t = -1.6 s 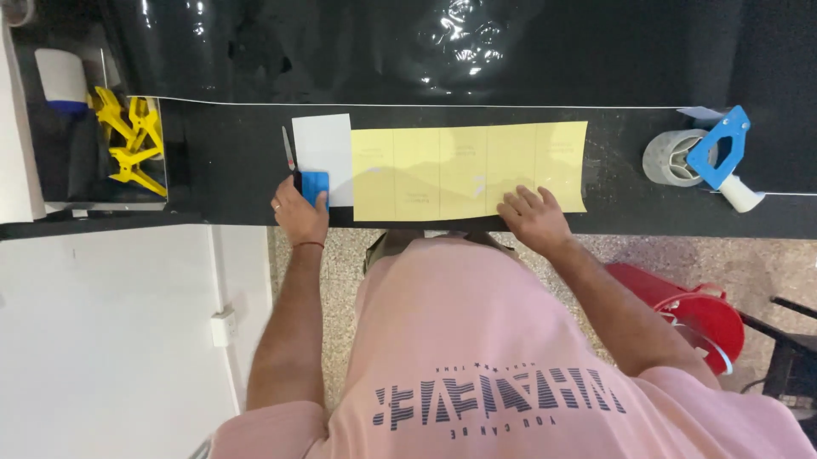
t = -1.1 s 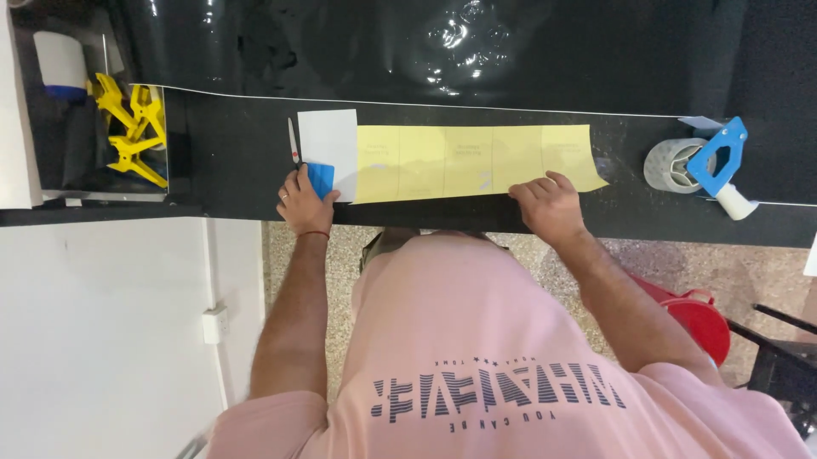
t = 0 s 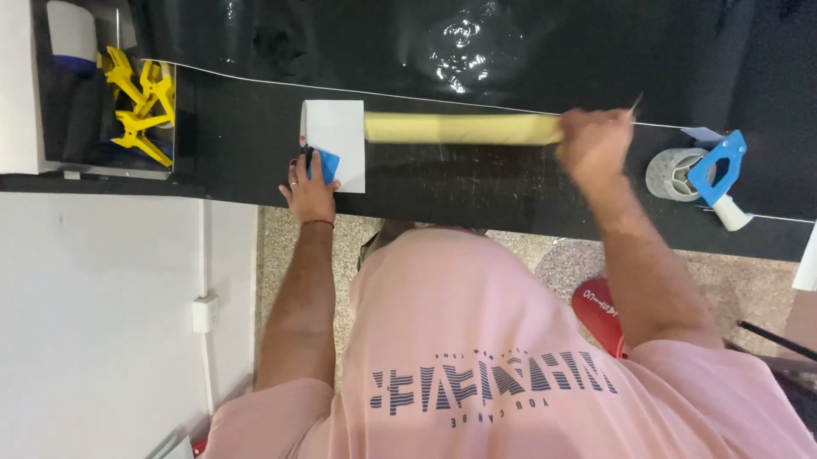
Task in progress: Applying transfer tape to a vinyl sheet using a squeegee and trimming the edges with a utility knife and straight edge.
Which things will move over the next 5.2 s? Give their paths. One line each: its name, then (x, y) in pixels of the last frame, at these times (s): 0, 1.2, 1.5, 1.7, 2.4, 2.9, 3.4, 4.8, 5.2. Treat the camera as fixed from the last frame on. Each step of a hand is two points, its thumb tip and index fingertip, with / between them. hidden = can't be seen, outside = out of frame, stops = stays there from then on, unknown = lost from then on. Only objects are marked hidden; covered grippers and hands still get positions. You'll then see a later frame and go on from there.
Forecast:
yellow vinyl sheet: (466, 129) (513, 180) (487, 175) (482, 171) stops
gray utility knife: hidden hidden hidden hidden (587, 234) (587, 234) (589, 230) (621, 273) (705, 387)
left hand: (338, 183)/(317, 154) (442, 195)/(409, 173) (413, 192)/(379, 164) (406, 191)/(382, 169) (549, 288)/(558, 265) (597, 270)/(599, 262) (588, 236)/(592, 225) (620, 267)/(626, 266) (679, 353)/(672, 352)
right hand: (564, 126)/(564, 126) (577, 220)/(587, 208) (559, 238)/(568, 215) (556, 241)/(566, 214) (553, 347)/(567, 335) (573, 353)/(579, 345) (572, 314)/(572, 309) (594, 308)/(583, 300) (719, 375)/(711, 365)

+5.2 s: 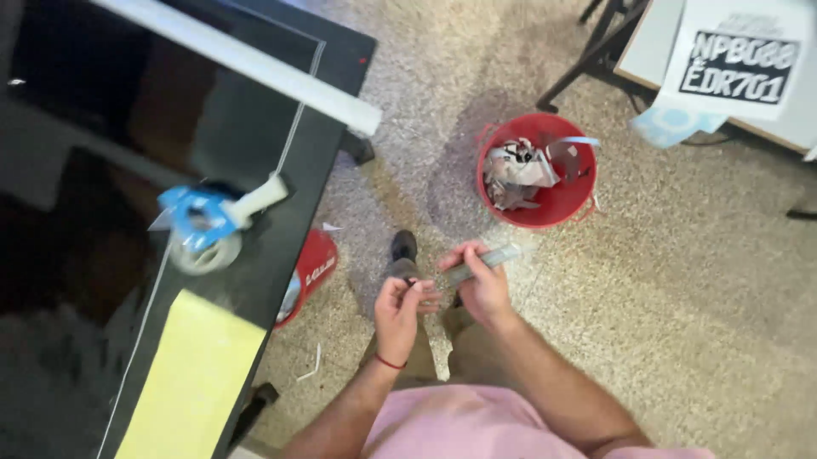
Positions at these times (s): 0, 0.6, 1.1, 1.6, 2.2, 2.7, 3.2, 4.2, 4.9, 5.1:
gray utility knife: (477, 266) outside outside outside outside (226, 324) (242, 307) (220, 302) (262, 323) (301, 341)
left hand: (421, 287)/(418, 293) outside outside outside outside (227, 338)/(192, 311) (239, 347)/(195, 308) (233, 326)/(215, 303) (222, 330)/(208, 306) (220, 329)/(207, 306)
right hand: (462, 251)/(450, 253) outside outside outside outside (236, 332)/(221, 308) (258, 325)/(243, 303) (244, 322)/(216, 300) (291, 351)/(260, 328) (320, 367)/(297, 340)

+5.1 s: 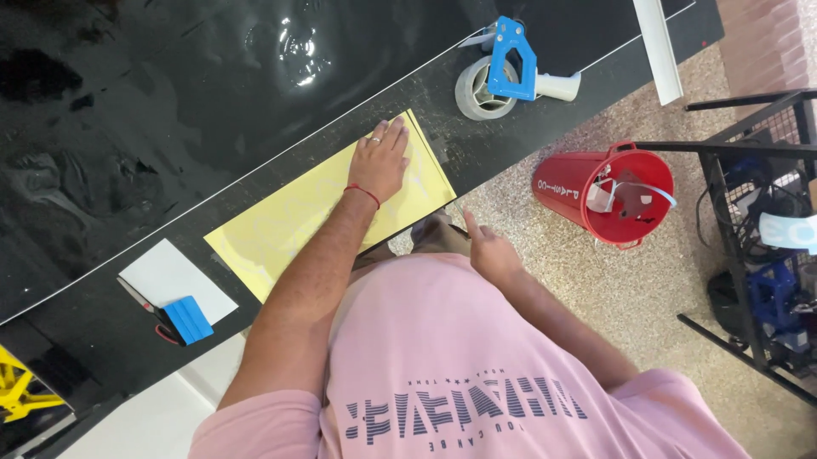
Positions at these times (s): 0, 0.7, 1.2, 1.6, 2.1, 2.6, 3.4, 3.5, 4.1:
gray utility knife: (465, 215) (508, 219) (436, 214) (279, 279) (209, 264) (213, 251) (285, 323) (288, 333) (303, 249)
thin yellow vinyl strip: (433, 152) (438, 178) (352, 299) hidden hidden hidden (142, 209) (143, 217) hidden
left hand: (405, 161)/(405, 131) (460, 145)/(460, 136) (345, 271)/(349, 264) (177, 234)/(184, 228) (203, 233)/(224, 231) (202, 232)/(226, 226) (199, 226)/(230, 225) (198, 227)/(231, 226) (224, 269)/(222, 256)
right hand: (477, 246)/(466, 213) (519, 245)/(513, 218) (447, 233)/(434, 210) (296, 292)/(282, 271) (230, 290)/(210, 264) (231, 280)/(216, 250) (292, 353)/(288, 322) (299, 360)/(293, 331) (296, 268)/(316, 257)

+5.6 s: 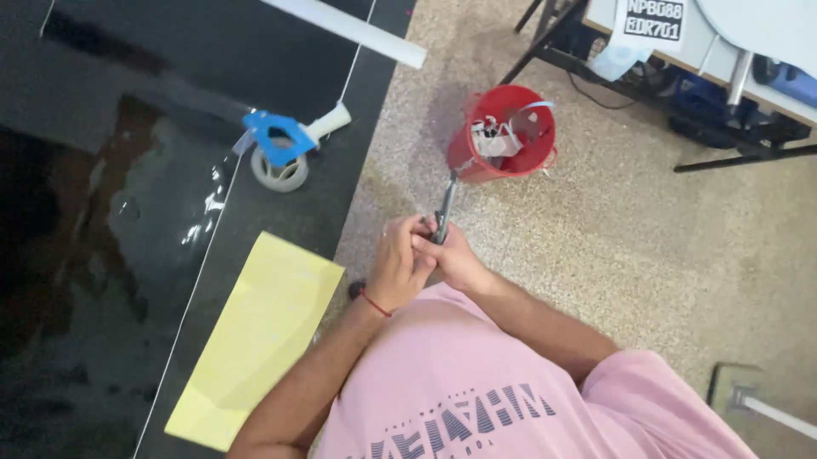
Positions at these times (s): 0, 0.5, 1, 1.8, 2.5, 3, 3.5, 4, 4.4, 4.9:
gray utility knife: (446, 210) (554, 116) (546, 98) (498, 109) (304, 108) (246, 117) outside outside hidden hidden
blue packing tape dispenser: (286, 147) (286, 147) (286, 147) (286, 147) (287, 138) (227, 169) outside outside outside outside
thin yellow vinyl strip: hidden (532, 136) (540, 116) hidden hidden hidden hidden hidden hidden hidden
thin yellow vinyl strip: hidden (533, 135) (540, 115) hidden hidden hidden hidden hidden hidden hidden
left hand: (436, 265)/(420, 215) (526, 162)/(513, 134) (474, 185)/(471, 176) (436, 181)/(433, 178) outside/(529, 310) (323, 370)/(320, 355) outside outside outside outside
right hand: (409, 234)/(420, 231) (534, 136)/(543, 135) (542, 117)/(552, 114) (493, 118)/(506, 115) (325, 133)/(328, 114) (287, 150)/(276, 129) outside outside unknown

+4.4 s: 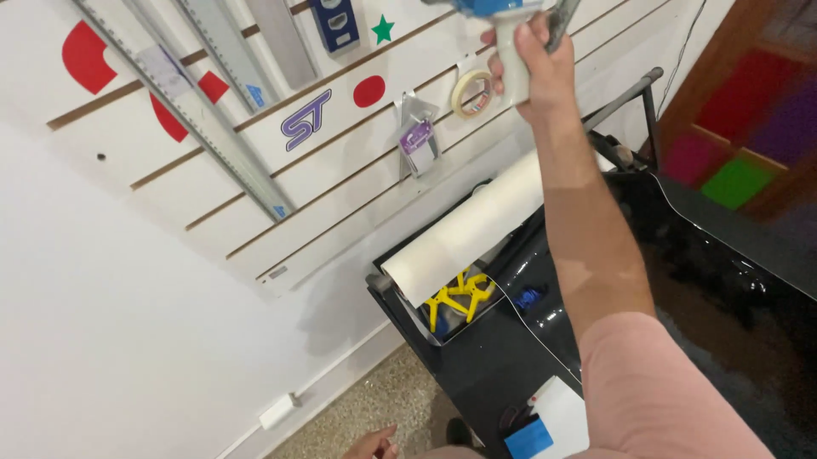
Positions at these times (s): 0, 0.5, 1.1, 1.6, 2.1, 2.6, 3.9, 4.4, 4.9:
gray utility knife: (562, 22) outside (514, 244) outside outside outside outside outside outside
blue packing tape dispenser: (506, 19) (479, 10) hidden hidden hidden hidden hidden hidden hidden
left hand: (392, 442)/(393, 424) (392, 417)/(392, 400) (397, 420)/(400, 409) outside outside outside outside outside outside
right hand: (520, 30)/(539, 46) outside/(483, 1) (481, 255)/(480, 267) outside outside outside outside outside outside

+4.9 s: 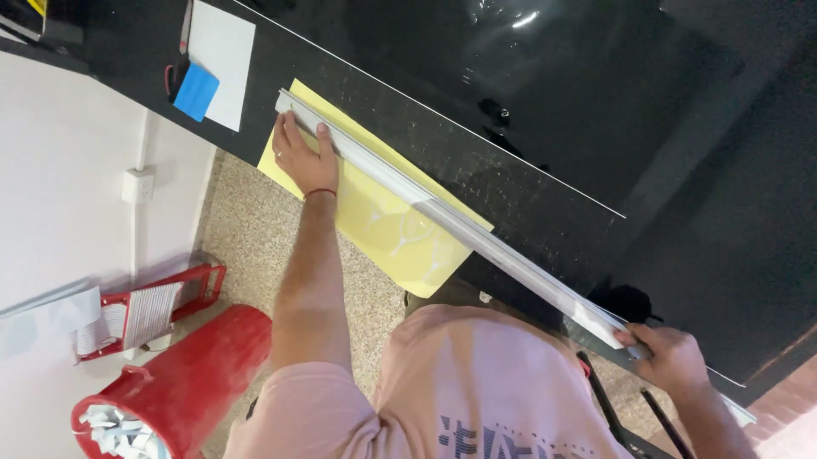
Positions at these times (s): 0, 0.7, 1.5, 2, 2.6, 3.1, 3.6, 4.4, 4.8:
gray utility knife: (636, 347) (591, 359) (592, 356) (597, 353) (488, 207) (309, 98) (397, 169) (599, 314) (605, 306)
long metal straight edge: (492, 245) (485, 240) (485, 239) (488, 238) (455, 242) (383, 225) (408, 251) (473, 288) (488, 298)
left hand: (320, 124)/(292, 112) (320, 125)/(296, 106) (322, 124)/(295, 105) (324, 123)/(298, 104) (364, 151)/(298, 103) (393, 184)/(330, 133) (385, 183)/(325, 131) outside outside
right hand: (627, 346)/(624, 332) (587, 340)/(591, 328) (591, 334)/(590, 327) (594, 332)/(593, 326) (489, 227)/(484, 200) (326, 109)/(311, 89) (411, 200)/(403, 169) (600, 329)/(598, 304) (590, 334)/(611, 319)

